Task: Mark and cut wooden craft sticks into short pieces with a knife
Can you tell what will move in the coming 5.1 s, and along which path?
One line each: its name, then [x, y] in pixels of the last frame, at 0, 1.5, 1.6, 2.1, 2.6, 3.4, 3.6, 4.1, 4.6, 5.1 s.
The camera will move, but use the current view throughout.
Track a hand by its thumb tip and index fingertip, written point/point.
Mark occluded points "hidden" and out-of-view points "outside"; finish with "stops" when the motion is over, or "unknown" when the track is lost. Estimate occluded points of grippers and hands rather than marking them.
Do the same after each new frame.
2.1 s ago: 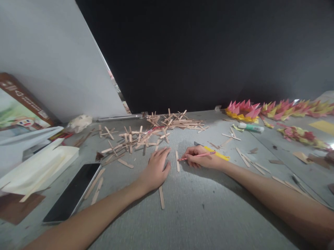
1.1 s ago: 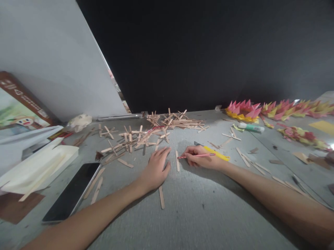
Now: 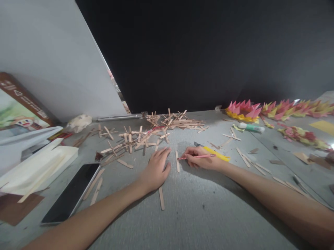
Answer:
left hand: [168, 162]/[172, 150] [169, 163]/[174, 154] [169, 163]/[174, 154] [169, 163]/[174, 155] [169, 163]/[174, 155] [169, 163]/[174, 155] [169, 163]/[173, 155] [169, 163]/[174, 155] [171, 164]/[174, 155] [178, 173]/[180, 155]

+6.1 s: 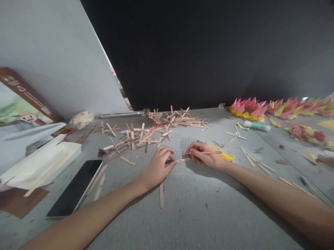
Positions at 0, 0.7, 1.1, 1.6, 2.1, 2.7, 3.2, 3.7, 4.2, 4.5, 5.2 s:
pink pencil: [202, 153] [202, 153] [203, 153] [198, 144] [196, 144] [196, 147] [198, 147] [196, 148] [196, 150] [196, 152] [195, 156]
left hand: [176, 161]/[173, 163] [174, 160]/[172, 163] [173, 161]/[171, 163] [174, 159]/[172, 169] [178, 169]/[183, 172] [181, 171]/[182, 159] [172, 163]/[177, 148] [176, 166]/[178, 151] [177, 165]/[178, 151] stops
right hand: [189, 151]/[189, 155] [189, 151]/[188, 156] [189, 151]/[188, 156] [195, 147]/[191, 134] [193, 146]/[189, 134] [192, 151]/[188, 148] [190, 152]/[189, 153] [189, 153]/[186, 154] [189, 155]/[187, 155] [189, 157]/[185, 157] [189, 161]/[186, 162]

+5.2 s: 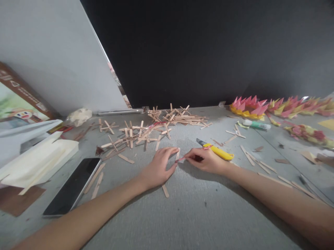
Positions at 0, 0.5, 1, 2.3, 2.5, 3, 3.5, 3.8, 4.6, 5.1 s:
pink pencil: [194, 154] [196, 149] [195, 150] [197, 147] [203, 160] [201, 161] stops
right hand: [189, 160]/[186, 161] [189, 154]/[186, 154] [189, 155]/[186, 156] [191, 154]/[191, 151] [191, 152]/[196, 157] [190, 161]/[189, 161] stops

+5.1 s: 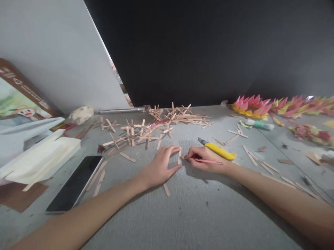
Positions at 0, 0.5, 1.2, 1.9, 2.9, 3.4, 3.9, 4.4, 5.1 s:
pink pencil: [202, 161] [202, 160] [203, 162] [202, 162] [198, 147] [198, 151] stops
left hand: [181, 166]/[180, 150] [181, 166]/[180, 150] [181, 166]/[181, 150] [181, 165]/[181, 150] [182, 166]/[180, 149] [182, 166]/[181, 150] [182, 166]/[182, 152] [185, 172]/[181, 162] [183, 169]/[181, 152]
right hand: [190, 162]/[190, 162] [190, 161]/[189, 161] [192, 163]/[191, 164] [191, 164]/[191, 165] [190, 153]/[188, 150] [190, 157]/[190, 159] [192, 158]/[193, 159] [191, 158]/[190, 160] [190, 161]/[187, 161]

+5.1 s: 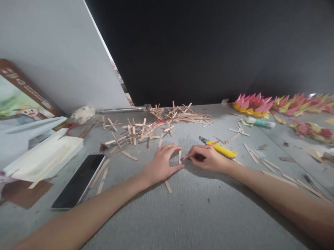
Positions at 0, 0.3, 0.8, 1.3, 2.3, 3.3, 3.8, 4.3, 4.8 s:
left hand: [184, 167]/[182, 150] [184, 166]/[182, 151] [184, 166]/[181, 150] [184, 166]/[181, 150] [183, 166]/[181, 150] [182, 165]/[183, 151] [182, 164]/[183, 151] [181, 164]/[183, 151] [182, 165]/[179, 141]
right hand: [191, 159]/[188, 159] [190, 159]/[187, 160] [192, 159]/[188, 158] [192, 156]/[189, 156] [193, 155]/[185, 157] [192, 155]/[186, 156] [192, 156]/[185, 157] [190, 155]/[184, 157] [193, 149]/[190, 149]

